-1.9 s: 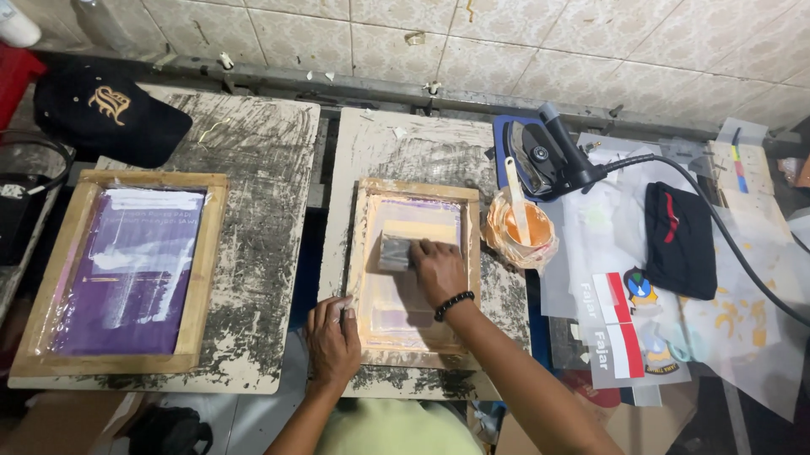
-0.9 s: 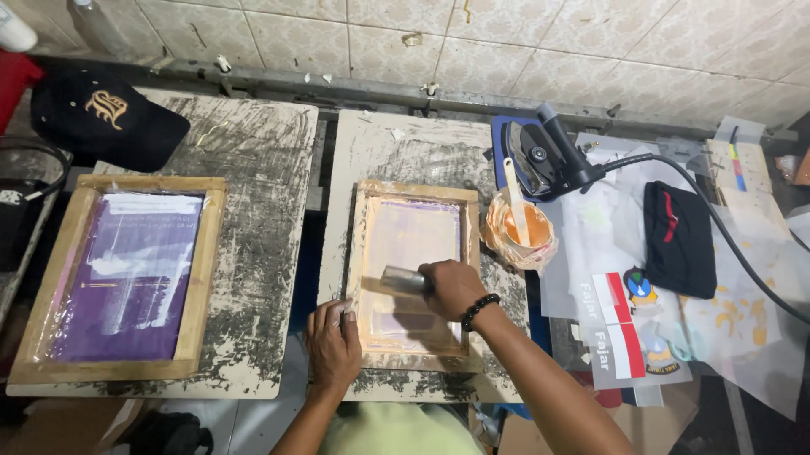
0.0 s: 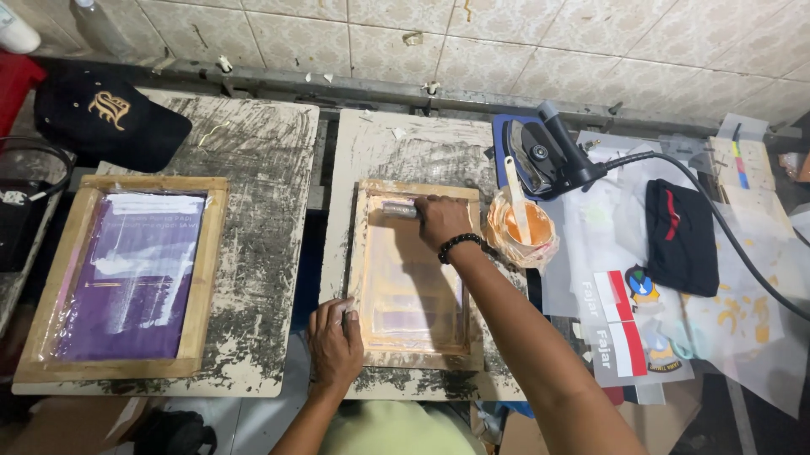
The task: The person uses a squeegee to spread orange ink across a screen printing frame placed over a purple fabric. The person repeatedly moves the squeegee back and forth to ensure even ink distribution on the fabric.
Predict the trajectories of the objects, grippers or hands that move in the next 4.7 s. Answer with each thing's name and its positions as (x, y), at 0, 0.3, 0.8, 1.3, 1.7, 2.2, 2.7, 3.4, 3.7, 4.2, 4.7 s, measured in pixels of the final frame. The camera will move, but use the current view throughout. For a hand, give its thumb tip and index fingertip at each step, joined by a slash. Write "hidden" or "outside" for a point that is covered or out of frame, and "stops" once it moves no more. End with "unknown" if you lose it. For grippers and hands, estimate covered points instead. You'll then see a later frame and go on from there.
metal squeegee: (415, 211) (412, 246) (418, 304) (415, 331) (416, 332) (427, 312) (424, 314) (415, 332) (418, 331) (413, 347) (410, 346)
left hand: (351, 312)/(353, 300) (352, 312)/(354, 300) (348, 314)/(353, 300) (350, 314)/(353, 301) (347, 333)/(342, 323) (343, 309)/(341, 309) (339, 309)/(340, 311) (341, 334)/(342, 325) (340, 332)/(340, 320) (335, 350)/(338, 336) (338, 349)/(338, 339)
right hand: (432, 214)/(419, 213) (425, 251)/(417, 253) (430, 315)/(417, 292) (427, 357)/(410, 320) (476, 334)/(482, 325) (494, 323)/(497, 316) (490, 320)/(490, 320) (467, 343)/(478, 332) (473, 344)/(484, 331) (467, 360)/(479, 343) (405, 385)/(407, 336)

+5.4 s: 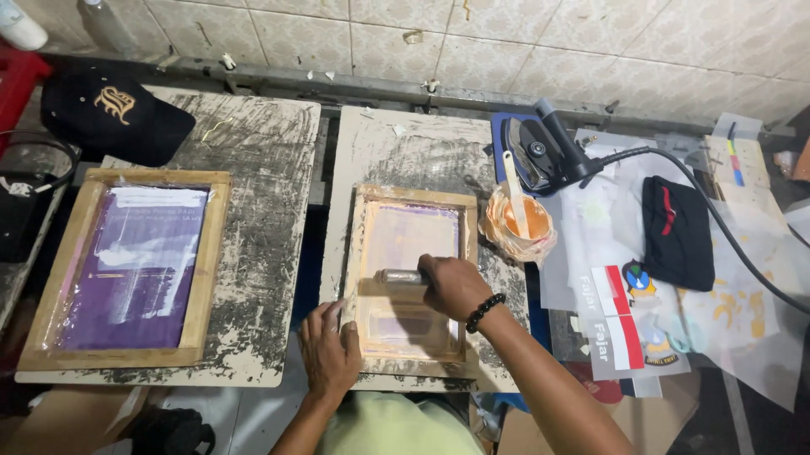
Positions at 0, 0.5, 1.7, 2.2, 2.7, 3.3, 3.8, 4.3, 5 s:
metal squeegee: (415, 278) (414, 250) (414, 241) (416, 253) (412, 276) (414, 250) (416, 220) (406, 299) (413, 255)
left hand: (351, 325)/(345, 302) (349, 317)/(346, 297) (396, 384)/(342, 298) (393, 372)/(341, 299) stops
right hand: (433, 290)/(426, 285) (430, 260)/(409, 244) (422, 247)/(408, 235) (425, 253)/(415, 258) (427, 283)/(410, 282) (415, 266)/(408, 247) (434, 229)/(420, 230) (417, 311)/(407, 297) (412, 273)/(407, 252)

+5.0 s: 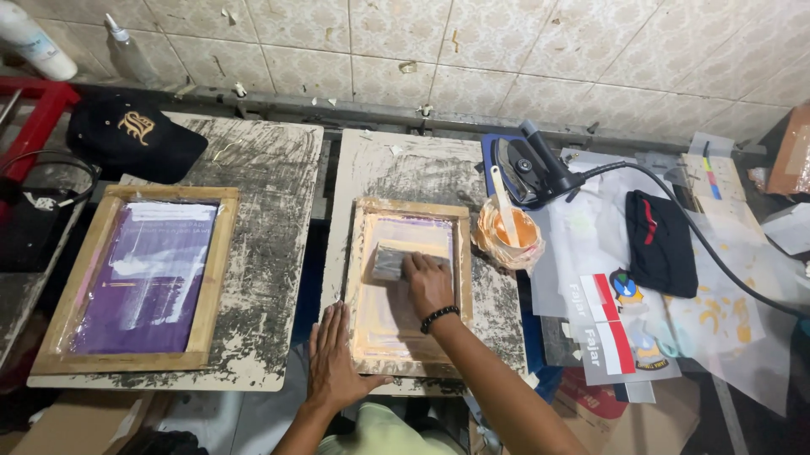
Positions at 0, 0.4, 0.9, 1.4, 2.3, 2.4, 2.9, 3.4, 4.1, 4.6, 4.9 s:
metal squeegee: (410, 265) (412, 241) (403, 295) (406, 311) (410, 238) (409, 236) (403, 334) (406, 263) (410, 240) (397, 342) (419, 281)
right hand: (409, 282)/(405, 262) (428, 246)/(419, 249) (411, 297)/(406, 300) (421, 316)/(413, 317) (427, 245)/(415, 246) (427, 246)/(414, 245) (397, 352)/(412, 343) (407, 276)/(401, 257) (429, 250)/(415, 251) (407, 352)/(395, 333) (428, 287)/(421, 282)

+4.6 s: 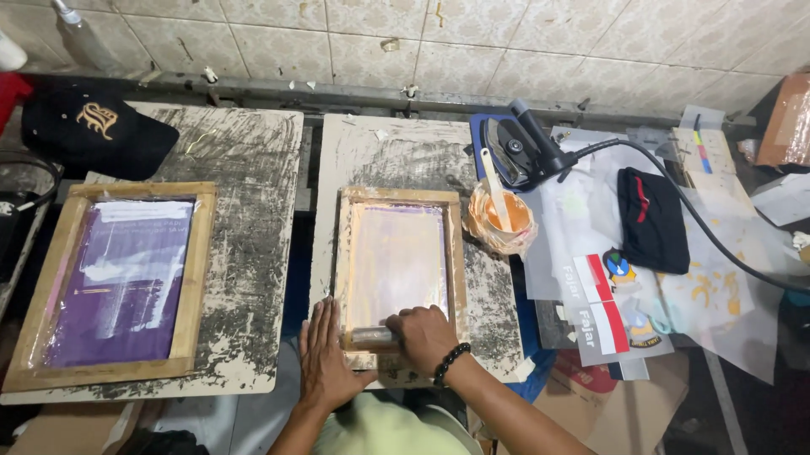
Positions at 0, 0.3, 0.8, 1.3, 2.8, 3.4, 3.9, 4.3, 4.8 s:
metal squeegee: (389, 336) (409, 272) (394, 223) (386, 327) (407, 316) (408, 277) (399, 277) (398, 219) (396, 309)
right hand: (400, 346)/(386, 327) (419, 278)/(411, 273) (403, 228)/(400, 230) (391, 348)/(383, 321) (421, 319)/(413, 317) (419, 285)/(410, 281) (404, 288)/(394, 271) (415, 228)/(401, 228) (391, 328)/(400, 309)

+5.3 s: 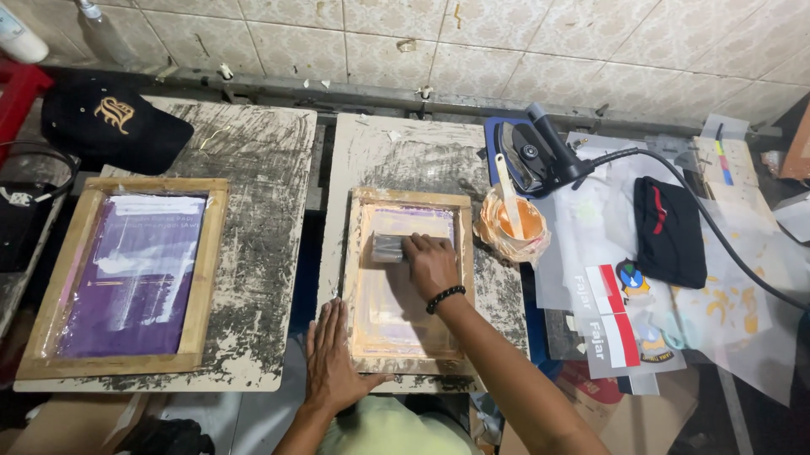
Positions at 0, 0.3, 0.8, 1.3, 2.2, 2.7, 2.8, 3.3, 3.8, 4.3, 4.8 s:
metal squeegee: (409, 249) (412, 275) (405, 243) (401, 329) (410, 282) (410, 247) (409, 265) (410, 264) (411, 291) (410, 238) (407, 322)
right hand: (412, 257)/(402, 242) (420, 274)/(412, 272) (416, 247)/(410, 252) (402, 341)/(404, 331) (423, 279)/(418, 294) (426, 253)/(417, 257) (421, 266)/(414, 274) (426, 263)/(413, 269) (421, 291)/(413, 292) (428, 244)/(416, 250) (421, 329)/(417, 328)

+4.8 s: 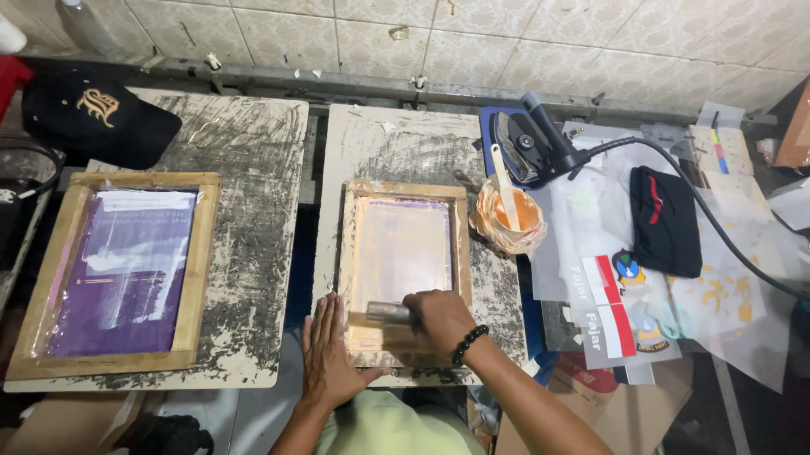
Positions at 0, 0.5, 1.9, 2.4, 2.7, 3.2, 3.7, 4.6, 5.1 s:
metal squeegee: (402, 315) (398, 216) (405, 219) (409, 258) (409, 314) (409, 234) (408, 259) (395, 299) (404, 237)
right hand: (417, 321)/(412, 321) (412, 220)/(407, 223) (424, 220)/(414, 227) (423, 256)/(415, 263) (423, 322)/(417, 315) (432, 237)/(411, 231) (433, 261)/(417, 265) (409, 308)/(397, 292) (411, 240)/(401, 228)

